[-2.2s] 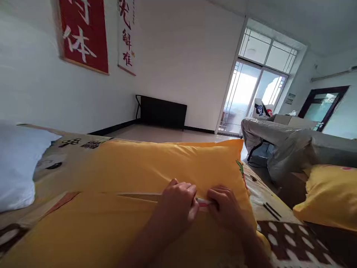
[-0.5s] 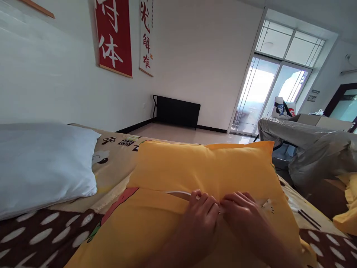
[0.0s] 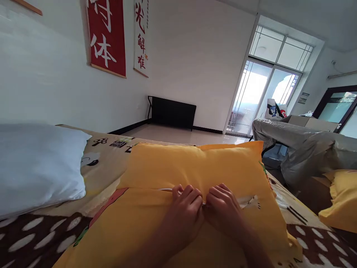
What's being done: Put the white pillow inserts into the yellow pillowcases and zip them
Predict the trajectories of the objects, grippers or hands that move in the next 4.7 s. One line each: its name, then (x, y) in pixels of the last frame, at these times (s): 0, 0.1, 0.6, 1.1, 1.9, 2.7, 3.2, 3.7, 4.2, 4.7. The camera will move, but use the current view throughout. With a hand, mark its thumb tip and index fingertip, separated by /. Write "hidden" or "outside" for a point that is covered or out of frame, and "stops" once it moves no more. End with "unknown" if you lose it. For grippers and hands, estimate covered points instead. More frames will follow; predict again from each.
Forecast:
yellow rabbit-print pillow: (190, 203) (189, 203) (190, 206) (192, 210) (200, 205) (199, 206) (201, 205) (200, 206) (197, 206) (197, 204)
left hand: (199, 205)/(200, 212) (195, 203)/(199, 208) (173, 196)/(177, 201) (170, 191)/(167, 204) (171, 185)/(170, 196) (173, 186)/(174, 194) (163, 184)/(164, 192) (162, 191)/(166, 198) (158, 196)/(168, 198) (163, 191)/(169, 194)
right hand: (210, 202)/(212, 210) (211, 203)/(213, 210) (209, 208)/(210, 215) (180, 194)/(178, 198) (179, 188)/(175, 192) (181, 187)/(178, 194) (179, 187)/(178, 192) (177, 196)/(179, 200) (181, 195)/(181, 198) (175, 192)/(180, 196)

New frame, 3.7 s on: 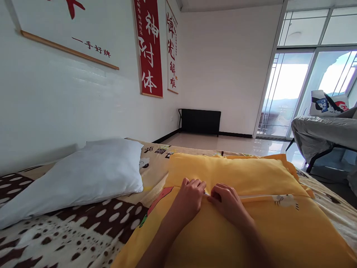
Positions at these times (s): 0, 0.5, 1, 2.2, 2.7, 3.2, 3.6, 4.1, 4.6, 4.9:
left hand: (198, 190)/(202, 198) (196, 195)/(204, 198) (199, 191)/(204, 195) (196, 188)/(197, 194) (171, 182)/(172, 186) (169, 186)/(167, 189) (176, 193)/(178, 193) (180, 188)/(174, 192) (187, 183)/(175, 189) (189, 181)/(179, 188)
right hand: (211, 197)/(214, 202) (215, 196)/(215, 199) (209, 193)/(214, 198) (213, 194)/(214, 198) (212, 194)/(214, 198) (213, 194)/(214, 200) (214, 192)/(214, 197) (213, 193)/(214, 199) (232, 194)/(232, 201) (232, 190)/(235, 198)

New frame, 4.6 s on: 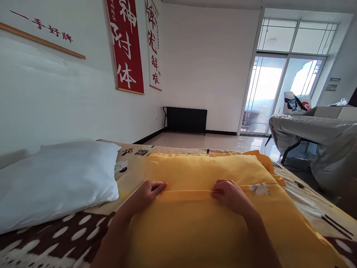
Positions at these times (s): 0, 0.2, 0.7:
right hand: (214, 193)/(214, 199) (215, 188)/(218, 196) (236, 179)/(239, 183)

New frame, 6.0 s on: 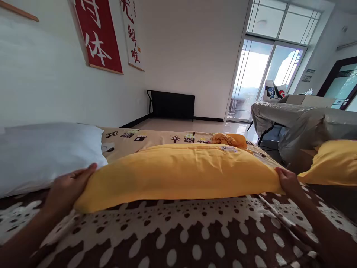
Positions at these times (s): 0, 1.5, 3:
yellow rabbit-print pillow: (184, 175) (188, 189) (191, 184)
right hand: (275, 172)/(272, 175) (205, 142)/(205, 146) (240, 153)/(240, 154)

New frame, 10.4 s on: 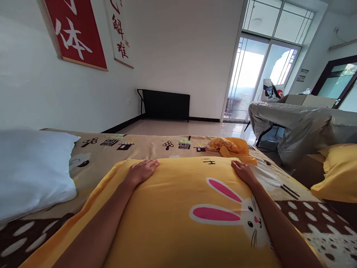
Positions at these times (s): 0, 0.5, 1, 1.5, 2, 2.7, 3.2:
right hand: (233, 163)/(230, 162) (166, 254)/(161, 216) (164, 195)/(157, 191) (234, 167)/(231, 163) (212, 183)/(208, 169) (272, 205)/(262, 186) (226, 223)/(213, 202)

